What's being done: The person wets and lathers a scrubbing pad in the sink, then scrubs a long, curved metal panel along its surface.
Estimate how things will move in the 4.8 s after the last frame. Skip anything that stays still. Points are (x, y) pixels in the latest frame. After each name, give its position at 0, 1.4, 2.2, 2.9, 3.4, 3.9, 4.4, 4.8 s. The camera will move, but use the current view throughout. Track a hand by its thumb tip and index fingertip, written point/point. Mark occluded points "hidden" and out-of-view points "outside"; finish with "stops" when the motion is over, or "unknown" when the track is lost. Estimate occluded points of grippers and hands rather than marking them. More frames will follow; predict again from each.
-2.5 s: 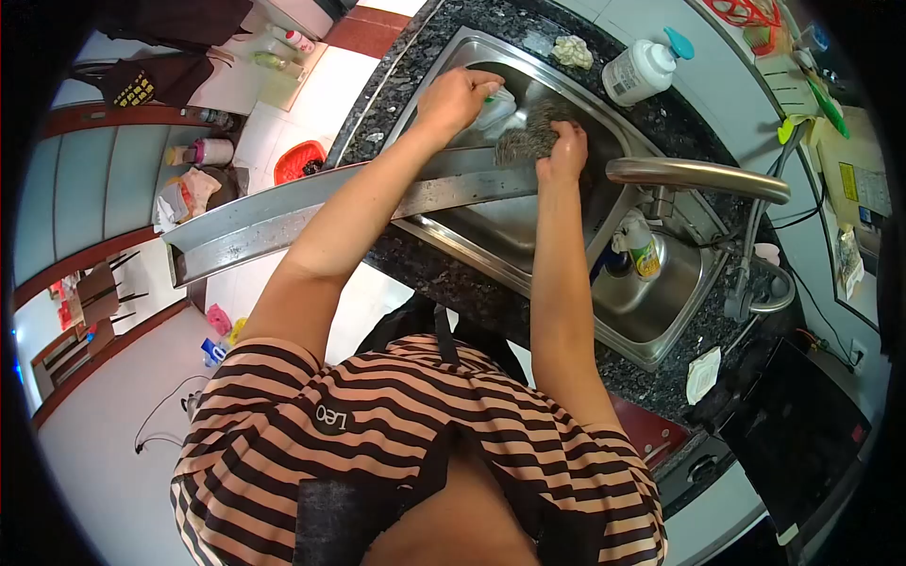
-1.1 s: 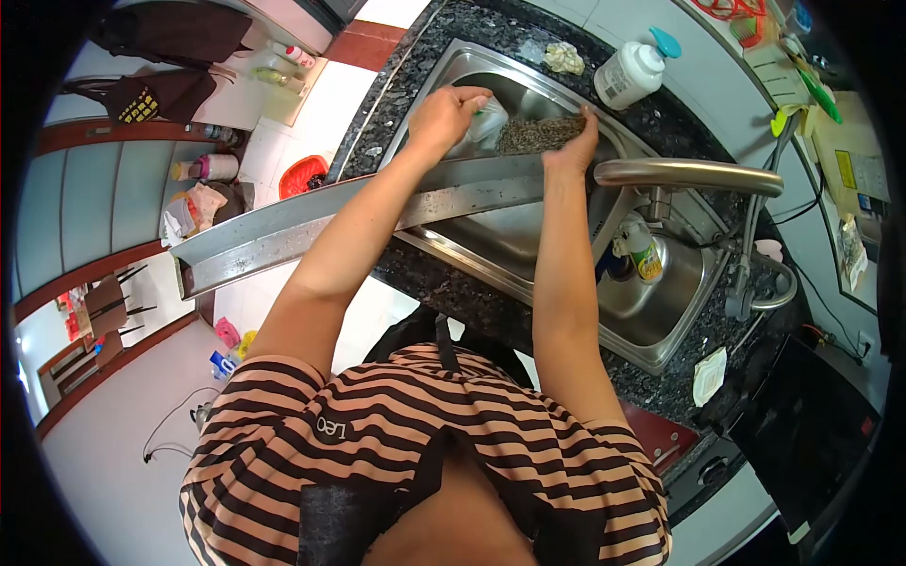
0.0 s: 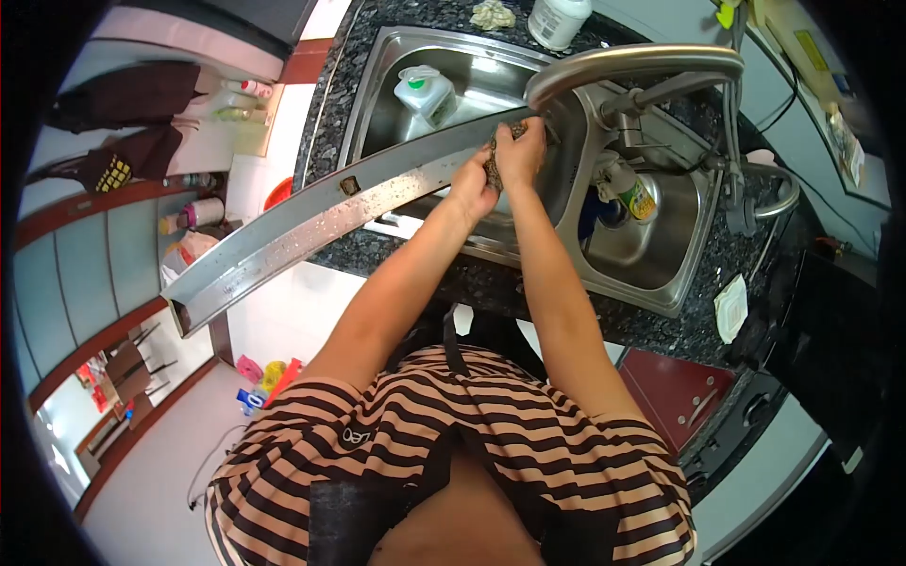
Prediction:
steel wool scrubbing pad: (498, 156) (469, 136) (460, 90) (466, 106) (482, 141) (458, 150) (454, 149) (460, 155)
left hand: (484, 145)/(499, 140) (446, 131)/(445, 126) (421, 70)/(420, 68) (417, 69)/(413, 62) (463, 127)/(493, 126) (447, 129)/(479, 123) (448, 132)/(473, 130) (455, 131)/(470, 125)
right hand: (501, 125)/(519, 124) (465, 133)/(464, 122) (461, 83)/(457, 61) (462, 89)/(460, 80) (482, 120)/(492, 107) (440, 136)/(462, 128) (438, 135)/(455, 131) (464, 136)/(460, 120)

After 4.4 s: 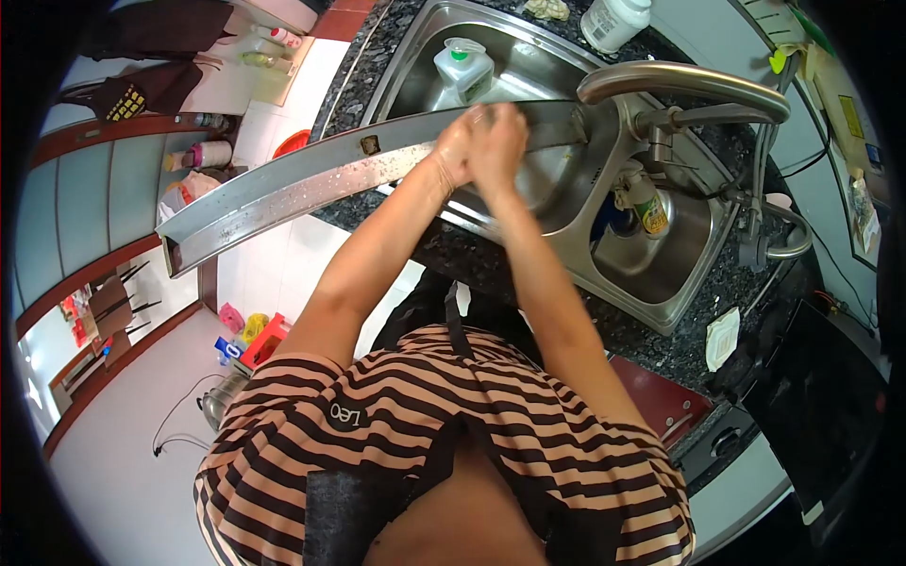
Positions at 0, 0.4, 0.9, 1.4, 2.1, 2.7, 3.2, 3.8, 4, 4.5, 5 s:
steel wool scrubbing pad: (486, 127) (489, 134) (489, 131) (517, 135) (489, 126) (504, 142) (499, 136) (493, 129) (508, 138) (517, 138) (513, 125)
left hand: (483, 109)/(508, 112) (488, 110)/(504, 107) (497, 113)/(520, 111) (520, 154)/(523, 124) (496, 119)/(515, 122) (499, 129)/(507, 125) (502, 119)/(521, 123) (496, 125)/(505, 122) (504, 141)/(511, 136) (499, 127)/(497, 104) (503, 135)/(509, 125)
right hand: (473, 110)/(490, 110) (498, 116)/(496, 100) (484, 129)/(493, 104) (539, 124)/(530, 118) (495, 110)/(503, 114) (514, 112)/(519, 125) (478, 112)/(495, 128) (491, 140)/(503, 128) (523, 117)/(532, 114) (555, 116)/(537, 113) (508, 104)/(528, 109)

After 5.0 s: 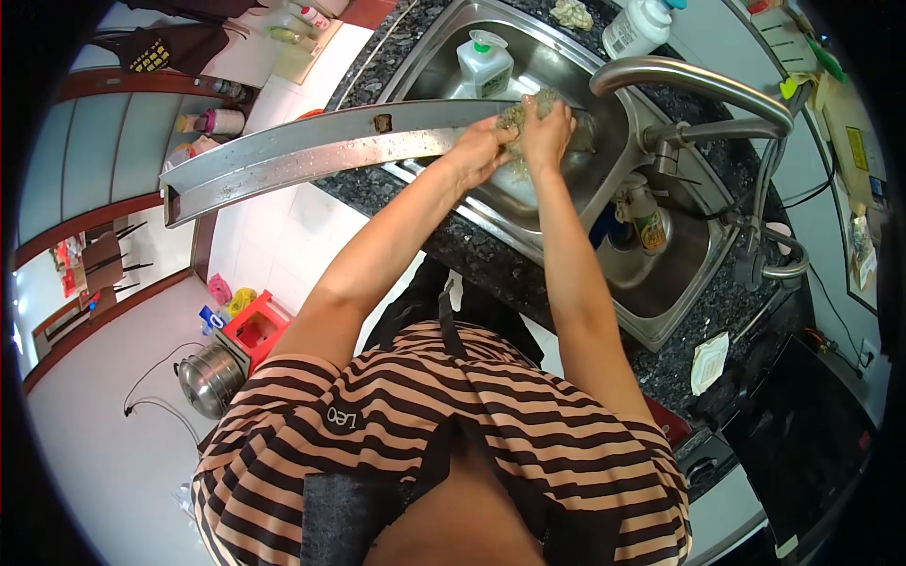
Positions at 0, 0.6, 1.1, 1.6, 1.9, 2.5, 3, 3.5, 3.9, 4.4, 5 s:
steel wool scrubbing pad: (525, 120) (509, 128) (511, 109) (521, 93) (531, 67) (526, 76) (546, 110) (535, 122) (526, 120) (536, 113) (526, 129)
left hand: (514, 127)/(521, 119) (494, 112)/(501, 100) (503, 111)/(513, 102) (487, 85)/(490, 65) (483, 60)/(501, 32) (485, 57)/(498, 28) (533, 113)/(554, 121) (521, 99)/(546, 107) (516, 104)/(541, 113) (520, 113)/(536, 118) (511, 111)/(515, 103)
right hand: (523, 100)/(542, 107) (517, 104)/(514, 105) (495, 102)/(517, 99) (517, 83)/(530, 72) (521, 56)/(534, 45) (521, 65)/(531, 54) (524, 99)/(547, 104) (514, 118)/(536, 115) (510, 119)/(531, 115) (522, 102)/(537, 100) (547, 107)/(543, 106)

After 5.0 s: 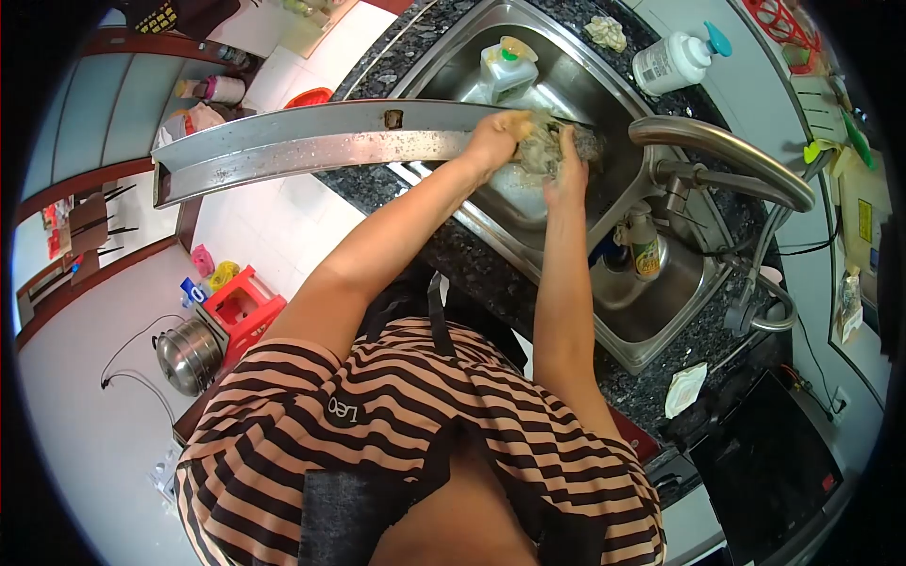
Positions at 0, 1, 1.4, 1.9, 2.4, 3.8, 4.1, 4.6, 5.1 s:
steel wool scrubbing pad: (542, 146) (549, 149) (538, 145) (538, 141) (536, 150) (526, 139) (535, 138) (530, 142) (551, 129)
left hand: (530, 125)/(535, 117) (538, 152)/(545, 144) (517, 124)/(521, 111) (530, 141)/(534, 128) (517, 142)/(513, 110) (531, 133)/(537, 119) (533, 121)/(540, 108) (525, 142)/(534, 132) (469, 162)/(474, 151)
right hand: (567, 127)/(562, 124) (572, 131)/(568, 132) (574, 158)/(573, 149) (537, 147)/(555, 135) (549, 164)/(558, 155) (529, 161)/(538, 136) (539, 156)/(549, 136) (535, 149)/(544, 127) (551, 140)/(560, 123)

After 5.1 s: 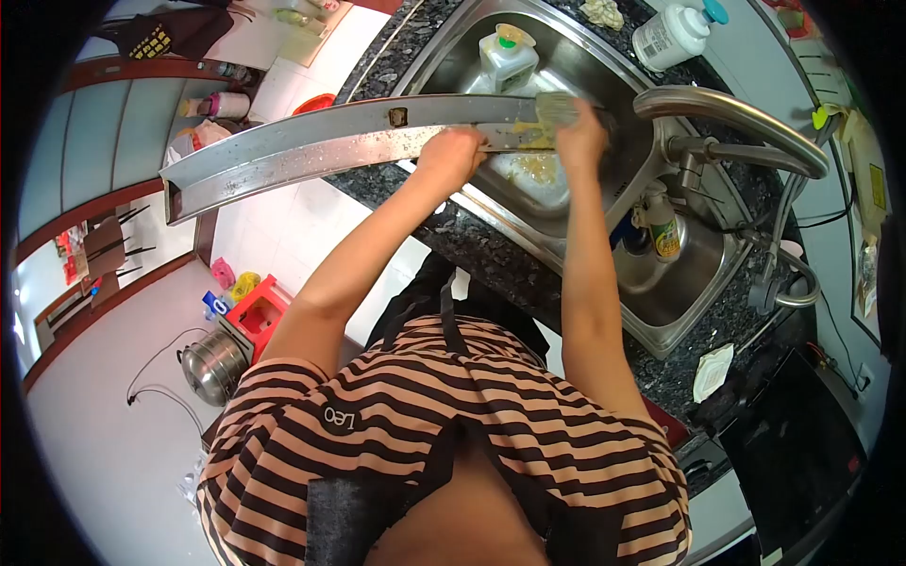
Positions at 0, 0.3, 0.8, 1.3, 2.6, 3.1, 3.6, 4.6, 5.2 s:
steel wool scrubbing pad: (558, 113) (463, 121) (488, 128) (488, 127) (523, 125) (587, 123) (554, 148) (574, 155) (540, 142)
long curved metal panel: (389, 132) (389, 128) (388, 125) (389, 124) (389, 121) (387, 121) (379, 97) (380, 104) (381, 105)
left hand: (478, 153)/(482, 142) (461, 156)/(461, 147) (466, 151)/(461, 147) (469, 152)/(465, 146) (472, 149)/(476, 142) (474, 150)/(482, 140) (484, 153)/(496, 151) stops
right hand: (559, 124)/(566, 107) (475, 126)/(470, 117) (496, 138)/(485, 133) (497, 133)/(490, 129) (535, 129)/(537, 123) (577, 133)/(575, 134) (545, 158)/(548, 156) (577, 164)/(576, 163) (556, 147)/(567, 134)

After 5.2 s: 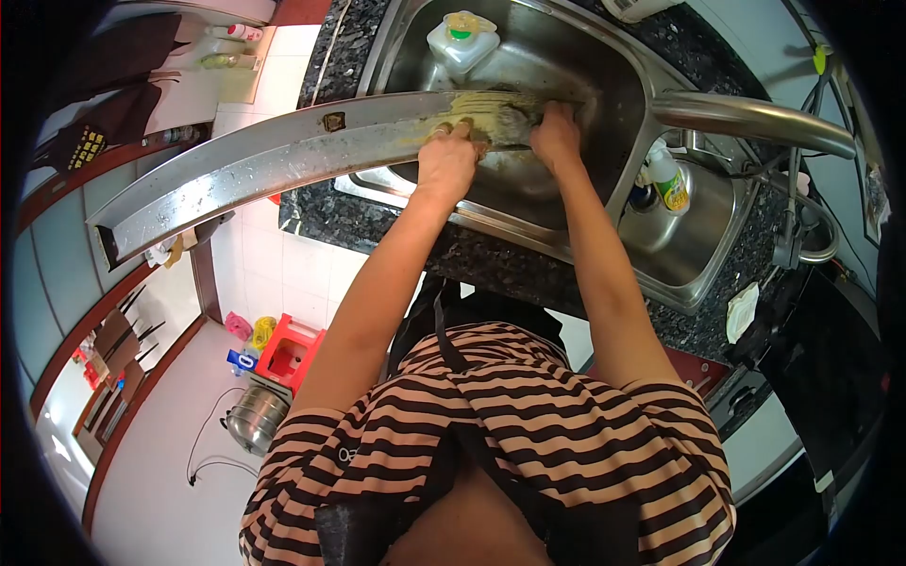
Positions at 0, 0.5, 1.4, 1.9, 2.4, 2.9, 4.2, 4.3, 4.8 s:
steel wool scrubbing pad: (521, 125) (562, 115) (546, 116) (520, 125) (478, 105) (375, 149) (480, 150) (523, 145) (472, 155)
long curved metal panel: (338, 137) (338, 139) (339, 141) (337, 137) (328, 150) (329, 166) (361, 156) stops
left hand: (473, 154)/(483, 149) (477, 155)/(483, 146) (482, 153)/(492, 146) (482, 158)/(499, 153) (479, 148)/(488, 142) (380, 187)/(381, 179) (412, 180)/(409, 173) (411, 179)/(407, 171) (422, 173)/(419, 168)
right hand: (539, 126)/(547, 109) (553, 134)/(556, 131) (550, 132)/(557, 132) (529, 142)/(535, 141) (500, 122)/(512, 118) (409, 153)/(422, 132) (501, 145)/(495, 137) (527, 131)/(524, 129) (487, 141)/(481, 135)

